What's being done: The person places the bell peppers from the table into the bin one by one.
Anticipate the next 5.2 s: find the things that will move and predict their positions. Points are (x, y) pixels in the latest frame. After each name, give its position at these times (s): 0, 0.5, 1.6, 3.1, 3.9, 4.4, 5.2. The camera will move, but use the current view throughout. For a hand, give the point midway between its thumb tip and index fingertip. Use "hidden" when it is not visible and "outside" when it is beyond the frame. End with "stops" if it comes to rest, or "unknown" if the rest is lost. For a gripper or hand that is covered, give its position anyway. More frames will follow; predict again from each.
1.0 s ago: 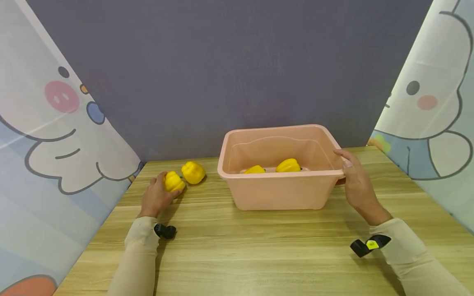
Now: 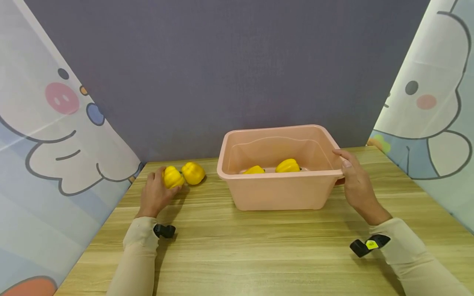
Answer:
yellow bell pepper: (173, 178) (173, 173) (179, 167) (191, 162) (195, 152) (201, 149) (207, 142)
left hand: (167, 179) (167, 175) (175, 168) (186, 162) (190, 151) (197, 148) (205, 140)

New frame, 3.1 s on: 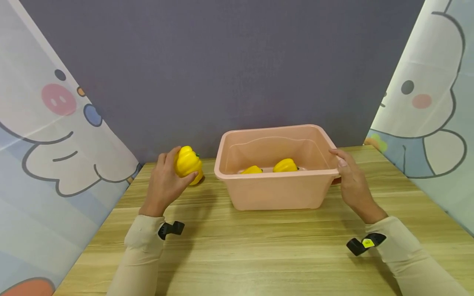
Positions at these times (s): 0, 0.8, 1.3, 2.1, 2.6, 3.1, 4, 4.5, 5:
yellow bell pepper: (188, 162) (192, 152) (198, 149) (204, 142) (209, 134) (213, 127) (235, 116) (247, 114) (252, 121)
left hand: (184, 162) (188, 151) (194, 148) (202, 140) (207, 132) (211, 123) (234, 112) (248, 109) (255, 116)

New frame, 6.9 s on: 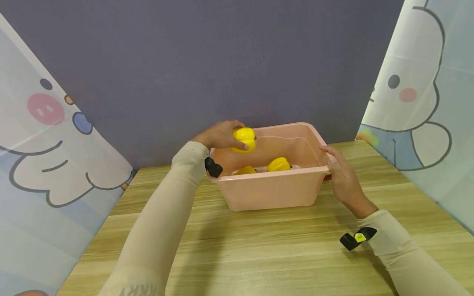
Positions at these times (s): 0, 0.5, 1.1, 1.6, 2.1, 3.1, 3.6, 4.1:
yellow bell pepper: (244, 140) (256, 165) stops
left hand: (247, 137) (246, 136) (243, 136) (234, 132) (227, 132) (209, 140) (201, 148) (194, 153)

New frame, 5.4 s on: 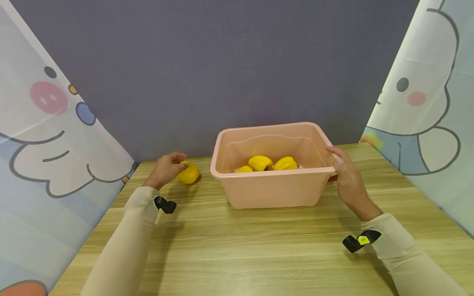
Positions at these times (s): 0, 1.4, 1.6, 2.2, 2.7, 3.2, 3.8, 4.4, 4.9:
yellow bell pepper: (188, 173) (187, 172) (187, 172) (187, 172) (187, 172) (185, 173) (187, 171) (192, 167) (194, 164)

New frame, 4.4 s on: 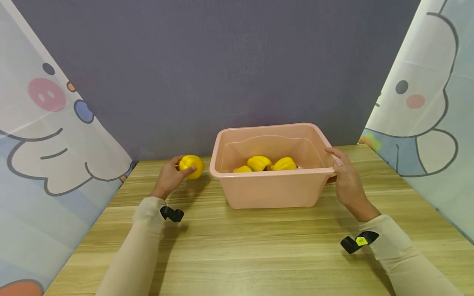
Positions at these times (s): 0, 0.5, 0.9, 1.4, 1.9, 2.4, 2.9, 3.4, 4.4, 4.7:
yellow bell pepper: (191, 167) (193, 164) (196, 161) (198, 158) (198, 156) (195, 153) (197, 151) (197, 148) (205, 142) (208, 141)
left hand: (185, 162) (187, 160) (191, 157) (194, 155) (193, 152) (189, 149) (190, 147) (191, 144) (199, 137) (202, 136)

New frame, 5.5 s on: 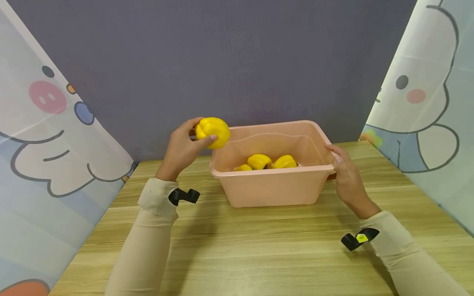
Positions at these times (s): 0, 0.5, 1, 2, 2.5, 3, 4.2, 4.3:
yellow bell pepper: (213, 132) (218, 131) (223, 131) (233, 132) (239, 130) (242, 130) stops
left hand: (208, 126) (213, 124) (219, 123) (232, 124) (238, 124) (242, 123) (242, 128) (242, 128)

